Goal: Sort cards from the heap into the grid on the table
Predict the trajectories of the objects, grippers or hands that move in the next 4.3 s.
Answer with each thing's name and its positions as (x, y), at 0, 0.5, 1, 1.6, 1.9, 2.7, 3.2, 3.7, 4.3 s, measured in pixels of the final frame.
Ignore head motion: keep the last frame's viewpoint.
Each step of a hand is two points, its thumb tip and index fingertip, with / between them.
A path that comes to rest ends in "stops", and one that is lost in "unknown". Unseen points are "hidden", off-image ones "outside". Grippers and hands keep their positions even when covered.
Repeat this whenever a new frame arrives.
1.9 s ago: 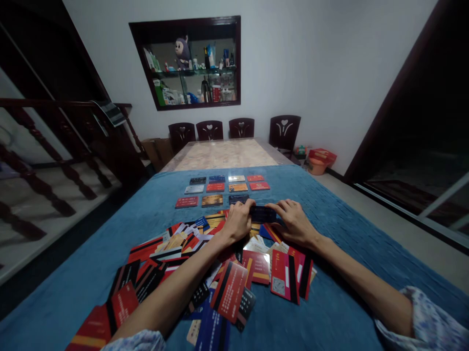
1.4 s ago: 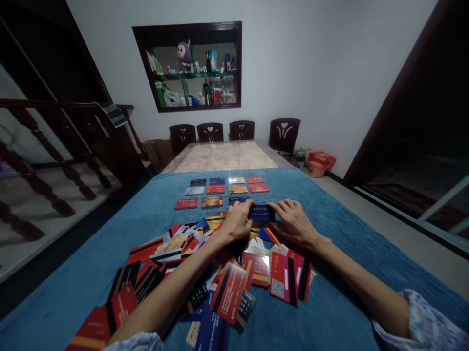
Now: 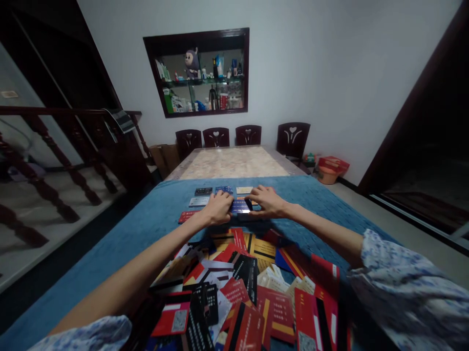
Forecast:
dark blue card with white text: (240, 206) (228, 192) (224, 187) (223, 188) (223, 188) (224, 187) stops
left hand: (229, 214)/(234, 204) (220, 201)/(223, 194) (217, 194)/(220, 190) (216, 195)/(219, 193) (216, 196)/(220, 194) (217, 194)/(222, 188) (223, 193)/(228, 190) (241, 208)/(246, 208) (278, 248)/(284, 245)
right hand: (249, 214)/(244, 200) (237, 201)/(234, 191) (233, 193)/(230, 188) (232, 194)/(230, 189) (233, 195)/(230, 190) (231, 195)/(230, 188) (239, 191)/(238, 190) (259, 204)/(259, 204) (290, 228)/(291, 229)

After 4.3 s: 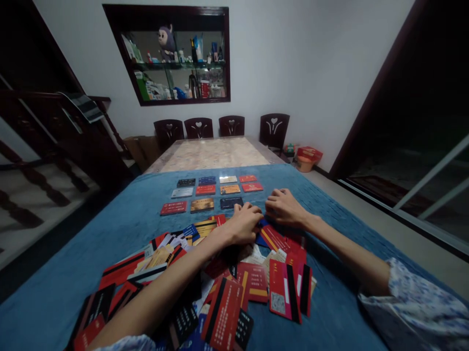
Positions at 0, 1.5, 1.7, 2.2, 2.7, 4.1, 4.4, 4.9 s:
red card with orange stripe: (273, 238) (268, 231) (268, 231) (268, 229) (266, 219) (263, 212) (265, 209) (265, 205)
left hand: (257, 230)/(262, 226) (262, 236)/(263, 228) (263, 236)/(262, 229) (255, 230)/(259, 227) (247, 224)/(256, 221) (248, 218)/(260, 206) (249, 215)/(259, 199) (249, 214)/(257, 194)
right hand: (268, 211)/(269, 213) (272, 242)/(267, 226) (272, 243)/(267, 226) (276, 233)/(270, 229) (279, 218)/(271, 217) (273, 220)/(265, 205) (275, 216)/(268, 201) (274, 212)/(268, 196)

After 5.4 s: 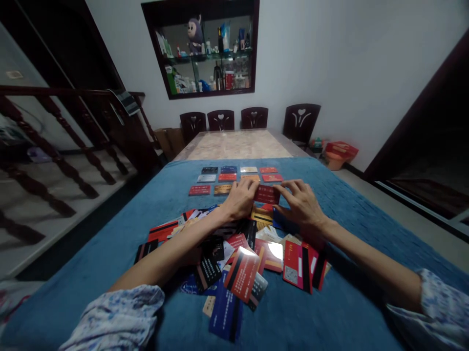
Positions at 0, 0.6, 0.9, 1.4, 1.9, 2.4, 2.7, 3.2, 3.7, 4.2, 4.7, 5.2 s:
red card with orange stripe: (267, 195) (234, 194) (217, 192) (200, 189) (196, 189) (197, 189) (197, 190) (198, 189) stops
left hand: (249, 198)/(258, 186) (223, 201)/(229, 187) (207, 201)/(214, 189) (191, 198)/(199, 189) (189, 198)/(195, 192) (189, 197)/(195, 195) (190, 197)/(196, 195) (190, 198)/(196, 193) (188, 197)/(196, 189) (200, 192)/(206, 186) (226, 200)/(235, 193) (254, 210)/(260, 207)
right hand: (275, 202)/(272, 186) (244, 201)/(242, 187) (227, 199)/(227, 187) (211, 194)/(211, 188) (206, 195)/(208, 188) (209, 195)/(208, 191) (209, 195)/(208, 190) (208, 194)/(207, 190) (213, 187)/(213, 183) (232, 179)/(231, 181) (256, 189)/(257, 191) (284, 204)/(283, 205)

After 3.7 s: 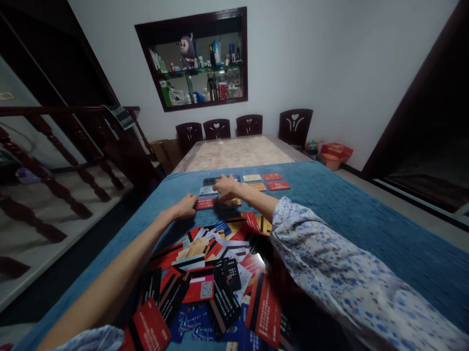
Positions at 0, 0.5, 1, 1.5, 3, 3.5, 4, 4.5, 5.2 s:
red card with round emblem: (335, 244) (335, 244) (335, 244) (335, 244) (342, 245) (338, 228) (339, 226) (337, 219) (331, 212)
left hand: (192, 212)/(199, 202) (204, 206)/(211, 199) (234, 214)/(243, 205) (266, 223)/(272, 218) (324, 240)/(320, 239) (330, 239)/(321, 231) (323, 231)/(319, 232) (319, 219)/(320, 223) (309, 211)/(316, 217)
right hand: (218, 200)/(217, 195) (238, 190)/(237, 192) (266, 199)/(267, 201) (298, 213)/(296, 215) (352, 249)/(326, 231) (343, 237)/(334, 222) (341, 233)/(331, 225) (338, 221)/(331, 222) (337, 210)/(325, 209)

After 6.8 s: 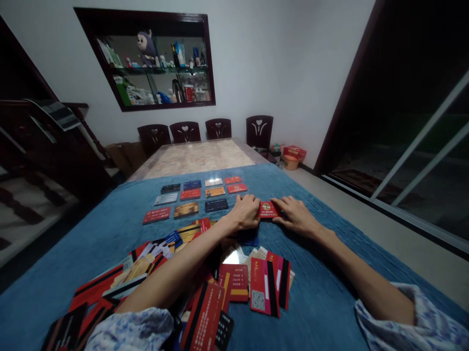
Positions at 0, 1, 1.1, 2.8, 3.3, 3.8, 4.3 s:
red card with round emblem: (267, 210) (242, 189) (241, 188) (236, 186) stops
left hand: (259, 217)/(259, 207) (234, 196)/(234, 192) (233, 195)/(233, 191) (229, 195)/(232, 190) (232, 219)/(247, 208) (233, 232)/(258, 231) (239, 237)/(251, 225)
right hand: (274, 217)/(268, 201) (251, 195)/(247, 188) (250, 194)/(246, 187) unknown

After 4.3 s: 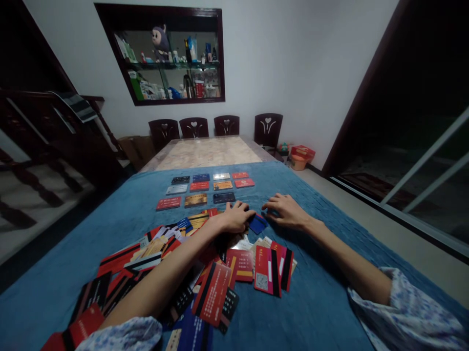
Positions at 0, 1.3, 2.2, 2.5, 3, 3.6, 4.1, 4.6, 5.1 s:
blue card with black stripe: (257, 224) (259, 219) (257, 214) (258, 211) (260, 207) (257, 207) stops
left hand: (245, 227)/(257, 217) (249, 223)/(243, 229) (241, 214)/(249, 214) (243, 214)/(249, 213) (244, 211)/(252, 209) (250, 209)/(254, 208) (240, 210)/(249, 204) (237, 213)/(246, 206) (237, 213)/(244, 205)
right hand: (267, 215)/(262, 211) (263, 226)/(258, 217) (266, 216)/(262, 216) (268, 212)/(267, 213) (269, 203)/(265, 201) (260, 208)/(253, 205) (264, 208)/(257, 204) (264, 213)/(257, 202) (263, 213)/(255, 200)

